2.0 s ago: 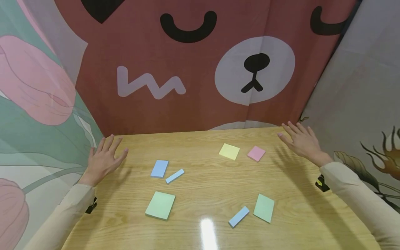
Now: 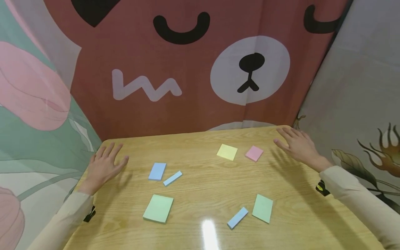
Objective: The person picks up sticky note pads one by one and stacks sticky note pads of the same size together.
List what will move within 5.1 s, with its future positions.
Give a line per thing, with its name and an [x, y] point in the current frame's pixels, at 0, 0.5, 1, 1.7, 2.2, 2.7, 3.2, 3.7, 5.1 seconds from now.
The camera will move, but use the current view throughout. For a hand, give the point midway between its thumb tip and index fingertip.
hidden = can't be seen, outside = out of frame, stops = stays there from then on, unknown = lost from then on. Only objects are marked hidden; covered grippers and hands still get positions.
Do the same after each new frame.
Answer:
left hand: [126, 152] [127, 152] [128, 154] [130, 155] [132, 155] [135, 156] [137, 157] [138, 157] [143, 159]
right hand: [279, 136] [279, 137] [276, 140] [273, 143] [269, 146] [267, 150] [264, 152] [261, 158] [254, 167]

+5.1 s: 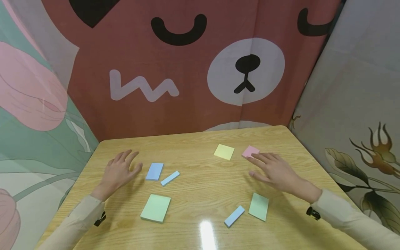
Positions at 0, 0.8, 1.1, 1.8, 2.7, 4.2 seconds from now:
left hand: [141, 159] [145, 161] [147, 162] [151, 164] [159, 170] [169, 175]
right hand: [251, 166] [246, 175] [244, 180] [243, 186] [241, 193] [238, 204]

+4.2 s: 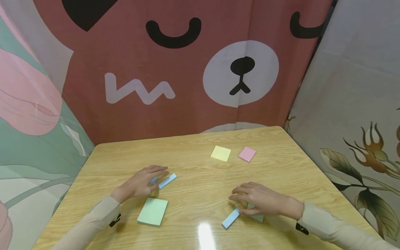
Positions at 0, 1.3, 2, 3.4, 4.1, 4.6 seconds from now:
narrow blue sticky note pad: [232, 218] [232, 218] [232, 218] [231, 217] [227, 216] [222, 217]
right hand: [235, 206] [236, 214] [236, 217] [238, 216] [234, 217] [229, 216]

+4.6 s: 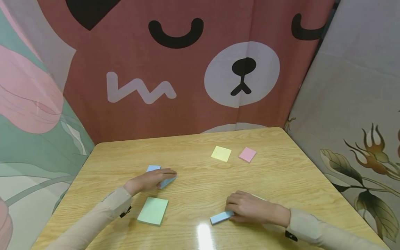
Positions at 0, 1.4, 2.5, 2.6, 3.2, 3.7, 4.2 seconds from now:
narrow blue sticky note pad: [223, 217] [214, 214] [214, 212] stops
right hand: [230, 216] [221, 215] [224, 215] stops

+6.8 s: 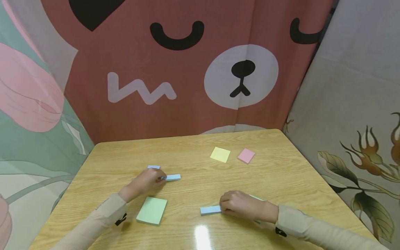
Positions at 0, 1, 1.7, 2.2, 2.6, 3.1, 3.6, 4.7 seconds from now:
narrow blue sticky note pad: [171, 178] [175, 178] [179, 181] [184, 186] [189, 189] [193, 194] [198, 200] [205, 208]
left hand: [167, 181] [171, 183] [175, 185] [180, 190] [183, 193] [187, 197] [192, 203] [201, 213]

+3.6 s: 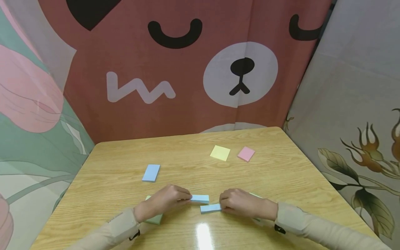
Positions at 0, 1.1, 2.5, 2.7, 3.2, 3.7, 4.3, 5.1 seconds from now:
narrow blue sticky note pad: [198, 199] [206, 206] [212, 206] stops
left hand: [192, 201] [201, 212] [207, 212] [207, 213] [207, 213] [207, 212] [208, 210] [208, 209]

